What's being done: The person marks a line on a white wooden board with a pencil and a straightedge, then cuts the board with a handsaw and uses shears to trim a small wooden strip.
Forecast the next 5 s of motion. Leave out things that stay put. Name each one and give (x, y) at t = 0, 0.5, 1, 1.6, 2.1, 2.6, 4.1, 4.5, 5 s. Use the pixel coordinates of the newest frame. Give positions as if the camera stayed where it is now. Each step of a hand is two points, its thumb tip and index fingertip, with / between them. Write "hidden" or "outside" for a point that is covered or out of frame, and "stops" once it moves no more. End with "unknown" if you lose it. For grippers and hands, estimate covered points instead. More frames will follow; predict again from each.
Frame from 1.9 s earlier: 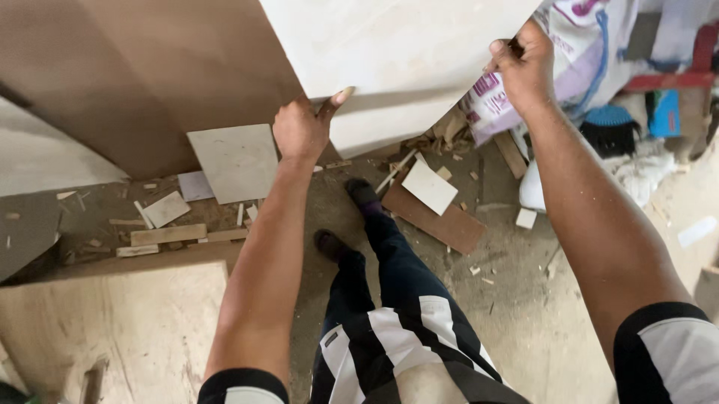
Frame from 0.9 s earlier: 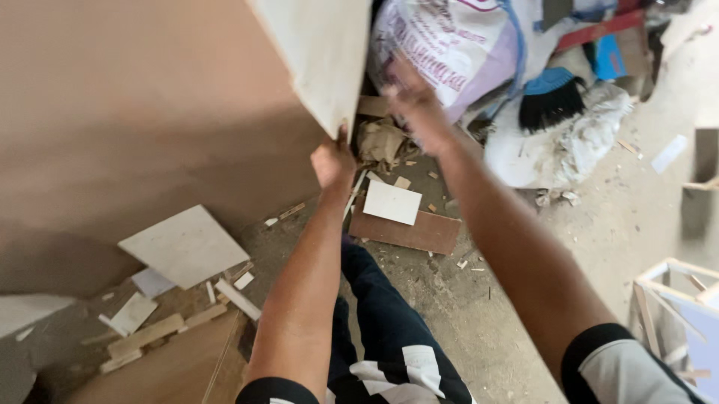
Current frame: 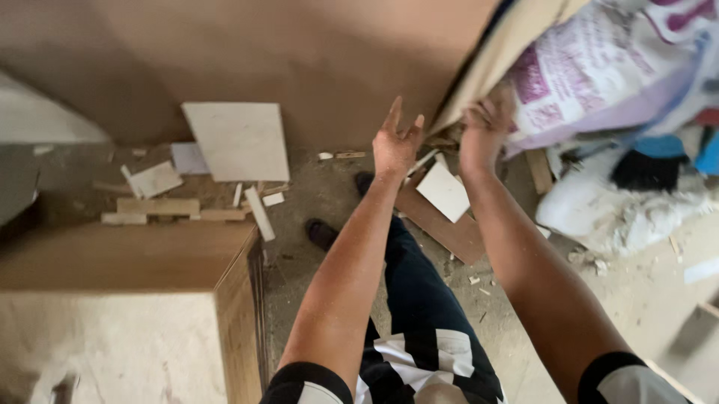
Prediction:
large white board: (508, 50) (450, 100) stops
small plywood board with one white face: (238, 141) (238, 141) (238, 129) (242, 136) (300, 197) (362, 233) (437, 221) (445, 219) (425, 259)
crumpled brown paper: (476, 135) (476, 135) (476, 135) (476, 135) (476, 135) (476, 135) (467, 156) (479, 155) (477, 149)
left hand: (419, 120)/(394, 97) (259, 158)/(257, 150) (251, 152)/(249, 154) (250, 192)/(253, 207) (284, 265)/(296, 265) (345, 292)/(343, 302) (435, 245)/(432, 254) (444, 246)/(439, 248) (390, 303)/(393, 284)
right hand: (467, 110)/(501, 90) (307, 123)/(315, 108) (278, 122)/(292, 115) (308, 114)/(308, 121) (369, 187)/(375, 199) (456, 218)/(448, 221) (469, 185)/(465, 184) (471, 200)/(478, 180) (448, 244)/(440, 244)

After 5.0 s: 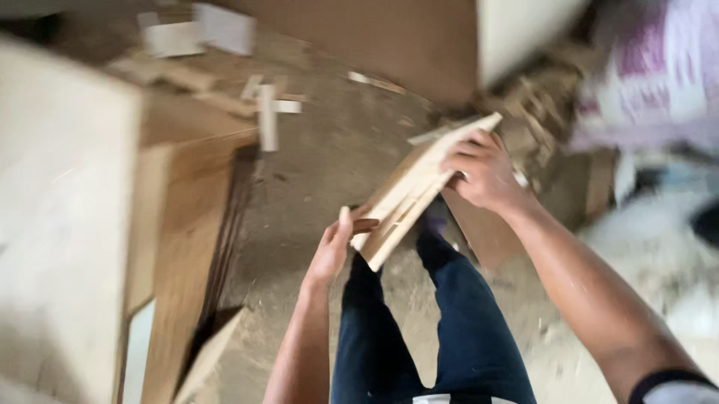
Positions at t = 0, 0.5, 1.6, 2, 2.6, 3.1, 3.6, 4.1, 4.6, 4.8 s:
small plywood board with one white face: (418, 191) (221, 345) (168, 339) (174, 346) (170, 359) (162, 360) (166, 357) (170, 357) (178, 356) (184, 360)
red-handled shears: hidden outside outside outside outside (112, 270) (125, 288) (130, 287) (120, 306) (124, 311)
left hand: (353, 222)/(368, 208) (223, 369)/(246, 366) (195, 400)/(225, 392) outside/(232, 397) outside outside/(234, 403) outside/(238, 402) outside/(240, 400) outside/(247, 402) outside
right hand: (455, 178)/(444, 171) (171, 328)/(147, 332) (24, 254)/outside (17, 241)/outside outside/(6, 322) (127, 282)/(126, 267) (147, 291)/(125, 270) (142, 287)/(137, 268) (137, 309)/(121, 286) (134, 313)/(124, 291)

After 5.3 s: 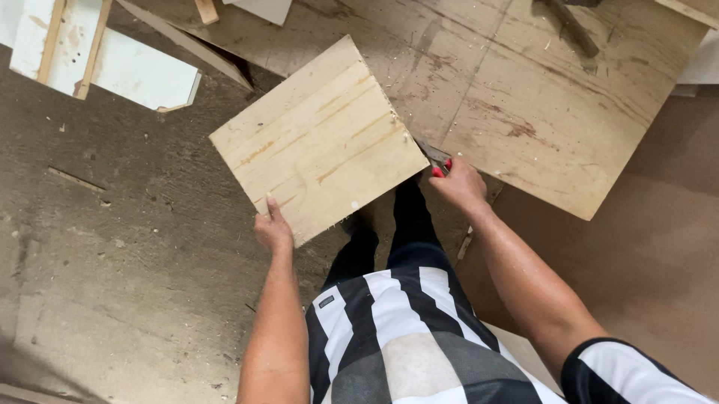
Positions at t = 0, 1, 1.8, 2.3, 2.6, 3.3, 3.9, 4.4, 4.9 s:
small plywood board with one white face: (319, 140) (310, 146) (299, 157) (297, 161) (301, 171) (302, 172) (305, 172) (302, 175) (305, 180)
red-handled shears: (437, 163) (414, 160) (401, 167) (402, 170) (393, 173) (394, 178) (393, 173) (387, 167) (380, 156)
left hand: (273, 198)/(273, 217) (263, 197)/(264, 214) (253, 207)/(254, 223) (247, 210)/(247, 224) (249, 217)/(248, 232) stops
right hand: (432, 179)/(448, 168) (416, 180)/(430, 167) (405, 188)/(419, 173) (402, 191)/(417, 174) (393, 198)/(413, 177) (383, 194)/(403, 180) (384, 187)/(397, 180) (374, 180)/(394, 166) (369, 168)/(387, 163)

